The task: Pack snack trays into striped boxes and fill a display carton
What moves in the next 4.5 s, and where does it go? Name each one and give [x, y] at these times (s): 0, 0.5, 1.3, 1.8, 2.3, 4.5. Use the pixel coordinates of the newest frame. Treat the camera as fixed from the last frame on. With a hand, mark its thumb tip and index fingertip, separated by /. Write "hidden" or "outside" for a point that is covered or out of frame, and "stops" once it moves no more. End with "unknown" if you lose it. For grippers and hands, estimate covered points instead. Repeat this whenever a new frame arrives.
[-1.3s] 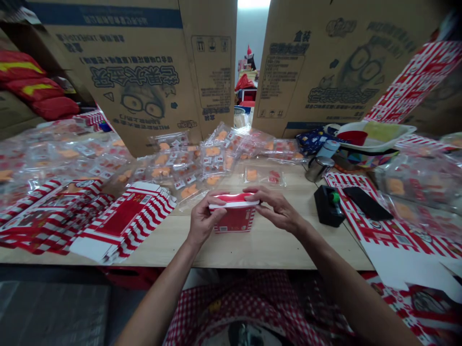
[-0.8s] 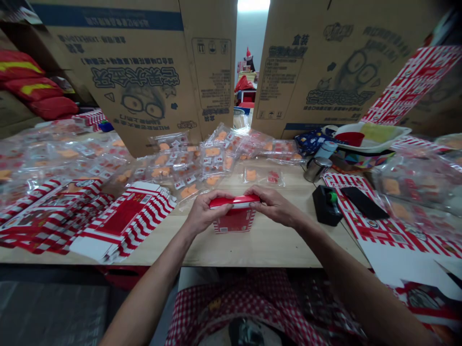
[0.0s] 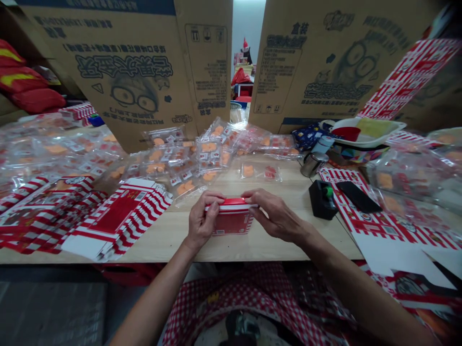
red and white striped box: [232, 215] [242, 216] [257, 211] [259, 213] [262, 211] hidden
red and white striped box: [115, 215] [115, 215] [115, 215] [115, 215] hidden [93, 226]
left hand: [216, 205]/[222, 204] [240, 211]/[249, 202] [257, 199]/[256, 195] [257, 200]/[256, 196] [255, 203]/[254, 203] [120, 229]/[116, 225]
right hand: [253, 209]/[246, 209] [269, 206]/[260, 203] [328, 197]/[327, 200] [333, 202]/[333, 205] [333, 219]/[332, 222] [245, 228]/[244, 219]

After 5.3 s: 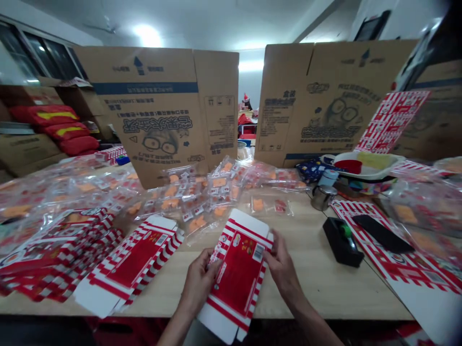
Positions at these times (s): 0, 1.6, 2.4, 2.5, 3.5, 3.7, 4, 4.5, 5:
red and white striped box: [237, 275] [251, 260] [253, 309] [253, 311] [257, 324] [259, 320] [259, 322] [257, 324] [267, 321]
left hand: [220, 257]/[222, 251] [235, 272]/[242, 269] [232, 256]/[228, 242] [233, 258]/[233, 248] [243, 269]/[245, 267] [243, 264]/[245, 260] [243, 270]/[247, 271] [244, 283]/[246, 279] [260, 285]/[255, 277]

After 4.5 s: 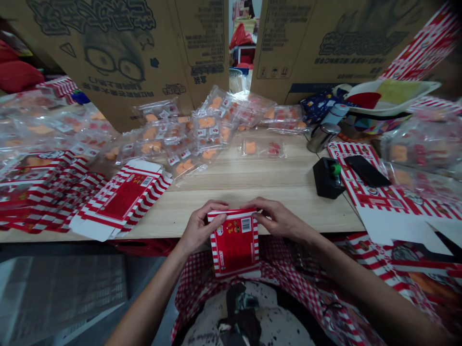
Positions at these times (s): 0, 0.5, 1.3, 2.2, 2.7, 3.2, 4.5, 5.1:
red and white striped box: [235, 242] [243, 241] [247, 245] [245, 251] [273, 230] [262, 172] [264, 171] [240, 181]
left hand: [224, 215]/[227, 211] [239, 215]/[235, 209] [247, 247]/[247, 227] [240, 203]/[234, 201] [256, 182]/[250, 175] [248, 165]/[252, 160] [262, 176]/[263, 166] [225, 162]/[227, 158]
right hand: [253, 216]/[242, 212] [256, 219]/[255, 224] [253, 237]/[255, 239] [258, 198]/[250, 202] [291, 168]/[282, 174] [342, 174]/[340, 175] [266, 173]/[264, 153] [245, 175]/[252, 142]

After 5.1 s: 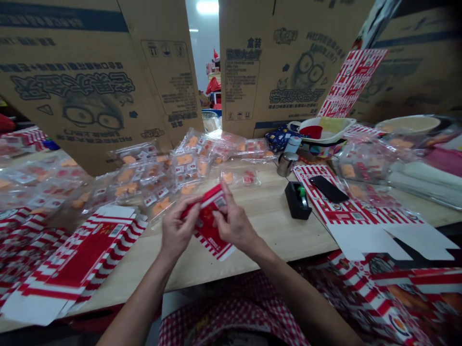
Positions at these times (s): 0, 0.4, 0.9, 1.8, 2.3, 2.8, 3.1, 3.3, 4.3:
red and white striped box: [213, 223] [184, 237] [183, 260] [213, 288] [226, 299] [219, 303] [213, 302] [211, 309] [209, 301]
clear wrapped snack tray: [239, 178] [237, 177] [243, 204] hidden hidden [231, 232] [212, 230] [207, 248] [207, 258]
left hand: [196, 206]/[199, 201] [162, 228]/[159, 224] [201, 220]/[201, 220] [196, 233]/[202, 242] [213, 242]/[215, 238] [215, 253]/[202, 220] [200, 253]/[191, 224] [204, 256]/[189, 225] [192, 272]/[195, 270]
right hand: [218, 215]/[222, 183] [244, 193]/[236, 176] [261, 216]/[242, 197] unknown

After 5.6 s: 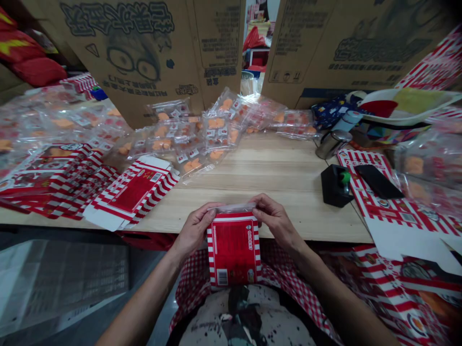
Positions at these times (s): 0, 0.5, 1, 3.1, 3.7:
red and white striped box: [234, 247] [234, 248] [233, 253] [275, 188] [266, 186]
left hand: [218, 212]/[223, 209] [229, 214]/[225, 205] [218, 219]/[223, 218] [268, 185]/[272, 185] [263, 190]/[265, 183]
right hand: [252, 210]/[251, 210] [246, 219]/[237, 214] [249, 221]/[233, 223] [341, 199]/[341, 207] [272, 186]/[274, 165]

